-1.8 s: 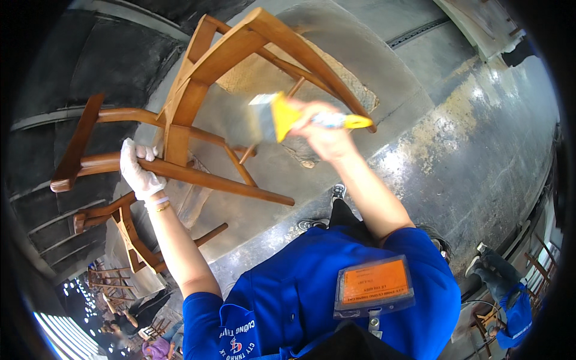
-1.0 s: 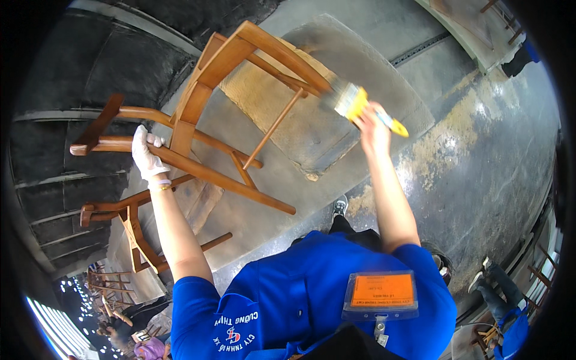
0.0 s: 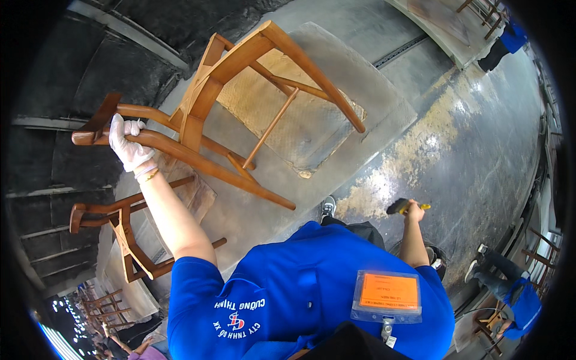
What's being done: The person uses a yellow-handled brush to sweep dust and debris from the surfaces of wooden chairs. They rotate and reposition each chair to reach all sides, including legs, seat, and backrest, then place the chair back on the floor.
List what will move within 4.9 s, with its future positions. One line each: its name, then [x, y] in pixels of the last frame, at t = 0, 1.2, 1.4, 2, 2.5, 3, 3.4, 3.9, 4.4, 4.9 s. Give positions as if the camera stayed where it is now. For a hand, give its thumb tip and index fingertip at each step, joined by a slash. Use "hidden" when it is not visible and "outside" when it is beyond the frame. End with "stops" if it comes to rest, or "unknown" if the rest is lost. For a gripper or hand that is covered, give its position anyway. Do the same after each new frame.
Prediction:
yellow-handled brush: [407, 207] [398, 129] [202, 151] [343, 112] [400, 181] [418, 105] [400, 136] [398, 130] [328, 131] [257, 67]
brown wooden chair frame: [205, 97] [243, 106] [243, 106] [243, 106] [246, 102] [347, 70] [314, 45] [267, 40] stops
left hand: [117, 117]/[121, 130] [298, 143]/[271, 121] [273, 202]/[263, 186] [241, 265]/[236, 265] [159, 111]/[165, 94] [187, 76]/[218, 65] [134, 12]/[147, 22] [200, 42]/[198, 46] [205, 36]/[202, 42] [183, 5]/[192, 17]
right hand: [409, 198]/[411, 201] [386, 148]/[384, 148] [211, 169]/[194, 176] [351, 117]/[359, 114] [406, 182]/[410, 179] [428, 112]/[430, 108] [399, 133]/[402, 130] [401, 126]/[402, 125] [334, 145]/[331, 145] [280, 85]/[278, 83]

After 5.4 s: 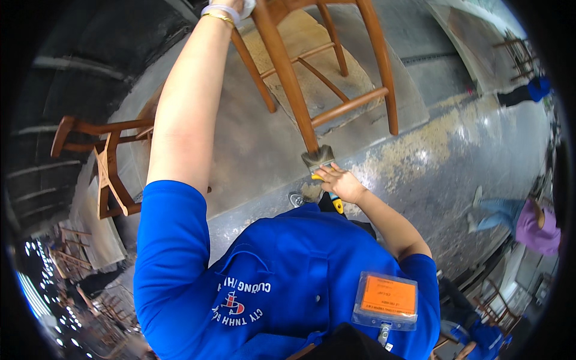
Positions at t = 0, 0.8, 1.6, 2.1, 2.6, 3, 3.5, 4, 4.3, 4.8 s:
yellow-handled brush: [322, 175] [328, 142] [360, 105] [371, 87] [334, 82] [411, 111] [448, 137] [443, 116] [439, 49] [423, 52]
brown wooden chair frame: [301, 13] [296, 5] [327, 2] outside outside outside outside [348, 14] [322, 27] [324, 23]
left hand: outside outside outside outside outside outside outside [402, 19]/[373, 0] [278, 97]/[246, 78] [272, 101]/[250, 100]
right hand: [330, 188]/[325, 185] [327, 149]/[331, 151] [358, 120]/[357, 118] [376, 96]/[375, 94] [342, 87]/[340, 88] [416, 119]/[419, 118] [449, 140]/[452, 139] [444, 119]/[447, 119] [443, 63]/[449, 65] [423, 65]/[432, 66]

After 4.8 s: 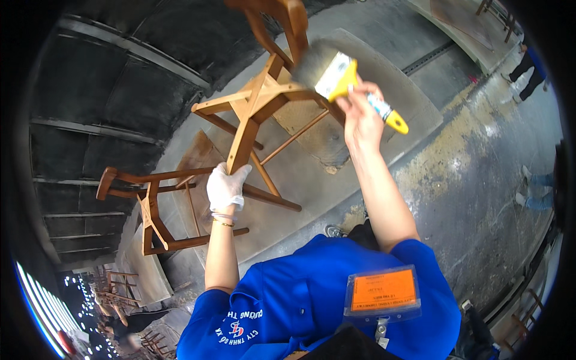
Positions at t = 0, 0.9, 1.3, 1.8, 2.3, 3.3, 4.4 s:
yellow-handled brush: [347, 83] [370, 134] [341, 99] [328, 77] [353, 86] [244, 114] [271, 161]
brown wooden chair frame: [261, 97] [257, 59] [258, 54] [253, 61] [241, 69] [229, 70] [258, 98]
left hand: [248, 168]/[234, 169] [194, 101]/[188, 104] [189, 96]/[186, 98] [198, 114]/[196, 114] [209, 122]/[204, 119] [172, 124]/[196, 114] [209, 93]/[207, 87]
right hand: [351, 96]/[360, 92] [367, 130]/[367, 132] [336, 104]/[338, 104] [322, 79]/[325, 80] [355, 86]/[360, 85] [254, 121]/[261, 120] [289, 173]/[292, 173]

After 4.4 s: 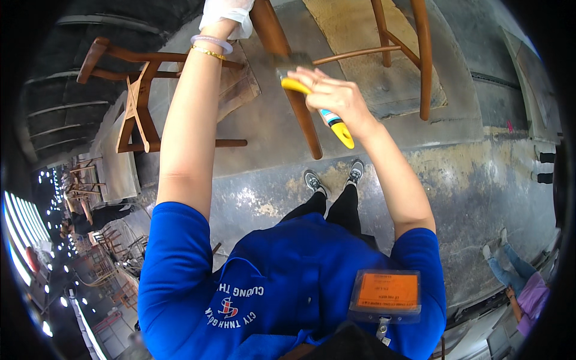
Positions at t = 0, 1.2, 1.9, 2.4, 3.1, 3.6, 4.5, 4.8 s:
yellow-handled brush: [301, 88] [327, 82] [328, 86] [388, 120] [422, 171] [398, 149] [314, 137] [140, 27]
brown wooden chair frame: [333, 13] outside outside outside outside outside stops
brown wooden chair frame: [137, 101] [137, 101] [137, 101] [137, 101] [137, 101] [137, 101] [169, 78] [159, 89]
left hand: outside [290, 5]/outside [299, 6]/outside [337, 67]/[307, 42] [286, 27]/[269, 24] [194, 107]/[194, 103] [159, 144]/[155, 148] [154, 146]/[141, 145]
right hand: [316, 109]/[320, 111] [341, 86]/[340, 86] [335, 93]/[335, 91] [390, 125]/[397, 123] [424, 173]/[429, 168] [398, 156]/[399, 147] [319, 140]/[323, 142] [143, 33]/[144, 33]

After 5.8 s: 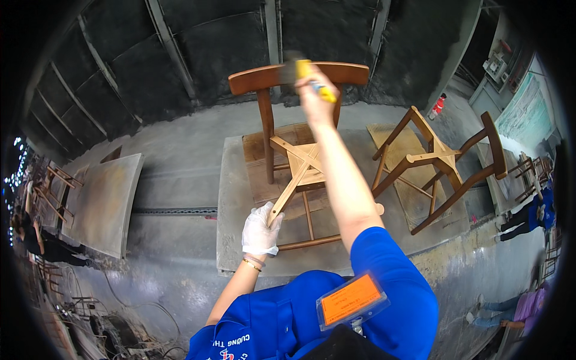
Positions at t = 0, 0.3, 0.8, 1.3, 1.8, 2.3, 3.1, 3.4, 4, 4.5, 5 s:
yellow-handled brush: [306, 74] [340, 98] [317, 120] [275, 132] [328, 209] [386, 228] [384, 230] [374, 209] [345, 200] [293, 271] [303, 280]
brown wooden chair frame: [308, 164] [309, 165] [309, 164] [306, 171] [314, 162] [310, 139] [294, 114] [303, 118] [321, 123] [310, 135] [317, 120]
left hand: [281, 217]/[273, 206] [282, 218]/[273, 207] [283, 215]/[274, 207] [284, 215]/[274, 203] [282, 219]/[271, 210] [270, 161]/[264, 155] [256, 120]/[254, 110] [267, 121]/[264, 112] [279, 109]/[279, 118] [297, 113]/[297, 120] [297, 106]/[296, 113]
right hand: [302, 88]/[299, 87] [337, 110]/[338, 111] [322, 130]/[322, 128] [278, 142]/[276, 140] [325, 218]/[327, 220] [388, 229]/[393, 229] [385, 226]/[387, 225] [363, 218]/[366, 217] [340, 204]/[339, 204] [288, 281]/[286, 269] [300, 288]/[298, 286]

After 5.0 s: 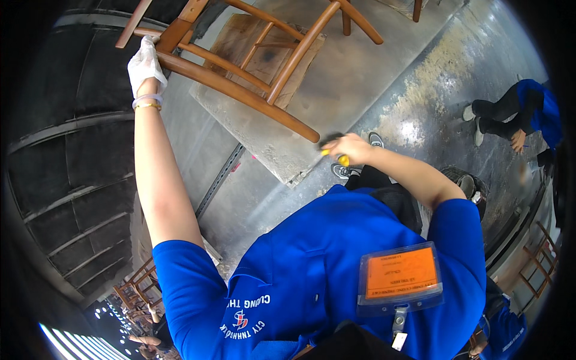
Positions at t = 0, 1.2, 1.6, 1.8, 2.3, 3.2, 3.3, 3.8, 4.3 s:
yellow-handled brush: [334, 149] [428, 118] [435, 87] [438, 76] [432, 79] [388, 7] [398, 35] [380, 26] outside
brown wooden chair frame: [193, 18] outside outside [229, 8] [245, 22] [241, 4] [233, 5] [220, 5] [223, 4]
left hand: [147, 36]/[160, 38] [226, 21]/[230, 27] [264, 24]/[268, 27] [250, 28]/[260, 34] [274, 31]/[276, 36] [151, 32]/[162, 38] [146, 27]/[151, 32] [138, 31]/[144, 33] [142, 26]/[145, 29]
right hand: [337, 160]/[334, 160] [432, 112]/[432, 111] [436, 85]/[438, 81] [438, 71]/[440, 69] [432, 76]/[433, 72] [396, 12]/[403, 15] [401, 36]/[408, 37] [381, 27]/[387, 27] outside

